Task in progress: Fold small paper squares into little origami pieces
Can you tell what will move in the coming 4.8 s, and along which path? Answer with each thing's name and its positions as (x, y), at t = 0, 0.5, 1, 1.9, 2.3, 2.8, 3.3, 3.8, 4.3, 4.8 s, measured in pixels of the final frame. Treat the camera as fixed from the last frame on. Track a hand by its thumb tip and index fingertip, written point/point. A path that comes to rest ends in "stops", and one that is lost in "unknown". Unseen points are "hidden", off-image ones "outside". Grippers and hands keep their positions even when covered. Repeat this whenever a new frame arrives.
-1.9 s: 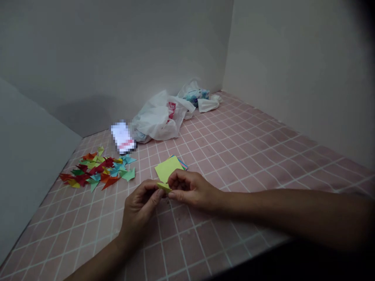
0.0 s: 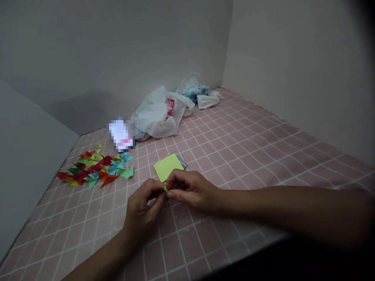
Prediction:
folded yellow origami paper: (166, 189) (168, 191) (167, 191) (168, 185) (163, 178) (159, 178) (161, 179) (159, 179) (156, 177) (154, 178)
white plastic bag with red print: (159, 112) (159, 112) (159, 112) (159, 112) (159, 112) (156, 111) (166, 106) (164, 109) stops
left hand: (164, 192)/(169, 193) (166, 192)/(169, 193) (164, 192)/(168, 193) (161, 191)/(165, 195) (155, 186)/(158, 189) (152, 187)/(154, 189) (153, 187)/(155, 190) (151, 188)/(152, 190) (148, 184)/(150, 186) (148, 186)/(149, 188)
right hand: (166, 196)/(171, 193) (169, 191)/(171, 193) (171, 191)/(173, 195) (170, 184)/(174, 181) (170, 167)/(174, 170) (146, 143)/(133, 134) (153, 124)/(151, 121) (126, 151)/(123, 129) (122, 149)/(122, 135) (156, 177)/(163, 175)

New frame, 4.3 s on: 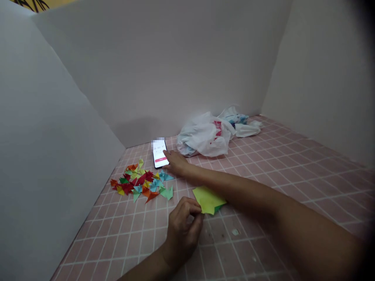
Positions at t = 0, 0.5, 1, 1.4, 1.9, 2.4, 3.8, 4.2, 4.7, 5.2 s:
folded yellow origami paper: (207, 207) (210, 209) (216, 216) (215, 219) (220, 224) (218, 226) (221, 230) stops
left hand: (198, 213)/(203, 216) (200, 215)/(205, 219) (209, 217)/(209, 213) (216, 221)/(213, 215) (215, 219)/(210, 212) (215, 220)/(208, 212) (218, 220)/(214, 218) (218, 220)/(210, 214) (218, 219)/(211, 215) (215, 218)/(210, 219)
right hand: (164, 167)/(164, 154) (214, 210)/(218, 208) (222, 215)/(223, 214) (218, 219)/(223, 222) (216, 211)/(221, 223) (215, 214)/(219, 220) (214, 221)/(221, 224) stops

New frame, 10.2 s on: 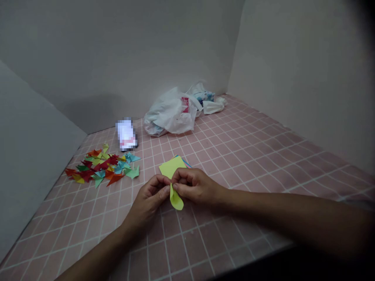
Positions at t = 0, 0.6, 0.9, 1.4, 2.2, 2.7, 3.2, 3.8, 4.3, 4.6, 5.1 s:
folded yellow origami paper: (175, 199) (173, 200) (174, 204) (173, 196) (177, 199) (179, 201) (173, 195) (174, 195) (173, 192) (174, 194) (176, 199)
right hand: (171, 189)/(175, 189) (176, 187)/(174, 188) (176, 191)/(176, 191) (172, 191)/(176, 191) (177, 194)/(179, 194) (177, 196)/(178, 195) (175, 193)/(176, 192) (173, 192)/(176, 191) (171, 189)/(176, 189) (171, 195)/(177, 191) (172, 197)/(178, 195)

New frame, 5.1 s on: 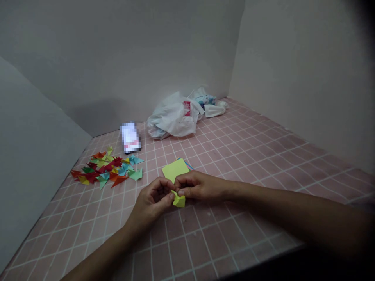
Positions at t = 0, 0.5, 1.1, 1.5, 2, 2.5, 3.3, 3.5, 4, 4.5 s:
left hand: (176, 193)/(173, 190) (176, 194)/(172, 194) (172, 193)/(171, 189) (172, 192)/(171, 186) (175, 193)/(175, 193) (177, 192)/(172, 186) (177, 195)/(173, 187) (178, 195)/(173, 184) (175, 192)/(169, 182) (175, 193)/(170, 185)
right hand: (176, 198)/(181, 196) (178, 200)/(182, 199) (178, 201)/(178, 197) (181, 194)/(180, 197) (181, 195)/(185, 199) (179, 189)/(183, 196) (172, 196)/(180, 194) (173, 192)/(181, 194) (174, 192)/(180, 194) (176, 194)/(179, 195)

